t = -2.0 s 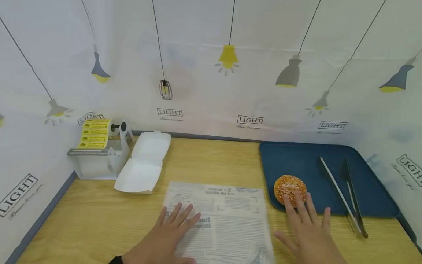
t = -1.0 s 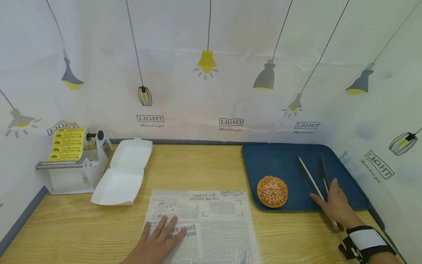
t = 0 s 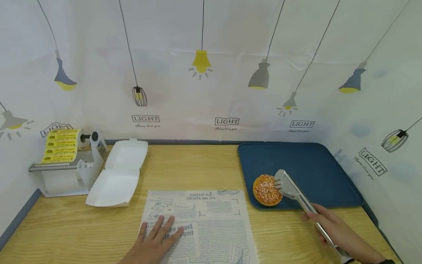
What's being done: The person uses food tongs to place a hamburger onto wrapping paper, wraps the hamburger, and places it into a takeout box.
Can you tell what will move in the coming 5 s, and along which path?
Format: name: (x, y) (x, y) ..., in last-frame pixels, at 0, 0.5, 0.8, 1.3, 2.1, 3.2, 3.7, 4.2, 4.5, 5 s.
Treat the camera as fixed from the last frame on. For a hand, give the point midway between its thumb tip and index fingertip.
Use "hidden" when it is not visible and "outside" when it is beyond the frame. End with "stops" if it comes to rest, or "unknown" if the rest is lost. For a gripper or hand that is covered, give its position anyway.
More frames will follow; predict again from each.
metal food tongs: (307, 208) (303, 212) (295, 207) (264, 213) (229, 238) (326, 190) (325, 194) (324, 198) stops
sesame hamburger: (268, 190) (267, 190) (265, 190) (230, 200) (191, 239) (191, 235) stops
right hand: (301, 205) (295, 206) (294, 209) (269, 215) (236, 239) (320, 185) unknown

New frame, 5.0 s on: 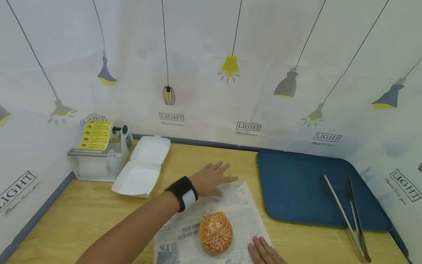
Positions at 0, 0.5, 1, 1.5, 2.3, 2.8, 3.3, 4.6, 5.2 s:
newspaper-print wrapping paper: (211, 230) (213, 229) (214, 226) (219, 233) (221, 233) (223, 237) (222, 236) (223, 231) (225, 220)
left hand: (229, 184) (236, 187) (234, 173) (226, 198) (220, 225) (222, 220) (224, 219) (220, 218) (220, 201)
right hand: (245, 256) (247, 250) (264, 235) unknown

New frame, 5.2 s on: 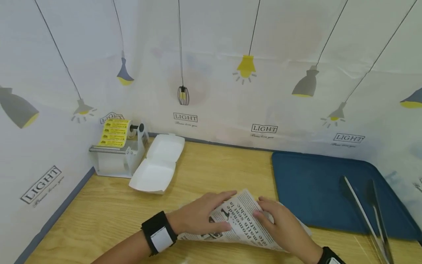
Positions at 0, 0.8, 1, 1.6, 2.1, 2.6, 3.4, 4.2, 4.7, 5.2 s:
newspaper-print wrapping paper: (240, 221) (235, 225) (235, 225) (235, 226) (236, 227) (240, 231) (249, 233) (248, 234) stops
left hand: (236, 201) (228, 191) (230, 194) (230, 196) (229, 194) (241, 214) (245, 222) (248, 230) unknown
right hand: (249, 210) (249, 209) (250, 209) (249, 208) (250, 207) (250, 208) (303, 219) (307, 237) (305, 232) (307, 231)

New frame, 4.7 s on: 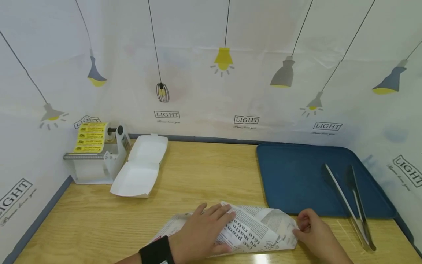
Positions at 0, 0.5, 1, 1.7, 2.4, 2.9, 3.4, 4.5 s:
newspaper-print wrapping paper: (234, 230) (234, 231) (234, 231) (233, 229) (234, 233) (229, 231) (223, 231) (225, 231)
right hand: (291, 221) (292, 220) (282, 209) (269, 214) (286, 228) (250, 223) (236, 226) (258, 232)

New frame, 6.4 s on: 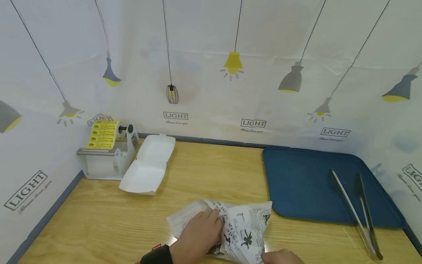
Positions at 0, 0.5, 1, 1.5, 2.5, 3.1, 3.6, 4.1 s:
newspaper-print wrapping paper: (228, 231) (225, 226) (230, 227) (230, 226) (229, 222) stops
left hand: (218, 221) (250, 242) (242, 231) (241, 226) (236, 219) (231, 217) (232, 217) (228, 215)

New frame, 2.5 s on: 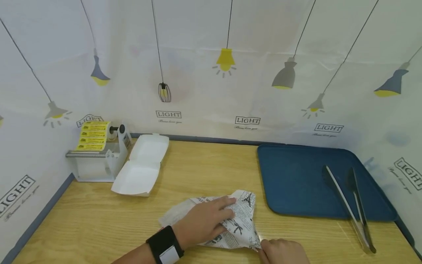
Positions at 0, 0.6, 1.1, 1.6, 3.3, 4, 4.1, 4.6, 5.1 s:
newspaper-print wrapping paper: (224, 221) (223, 219) (223, 219) (222, 219) (224, 224) (211, 225) (209, 225) (206, 226) (213, 226)
left hand: (231, 218) (226, 216) (227, 216) (224, 214) (230, 205) (191, 207) (181, 215) (168, 222) (203, 205)
right hand: (262, 248) (255, 243) (254, 236) (247, 235) unknown

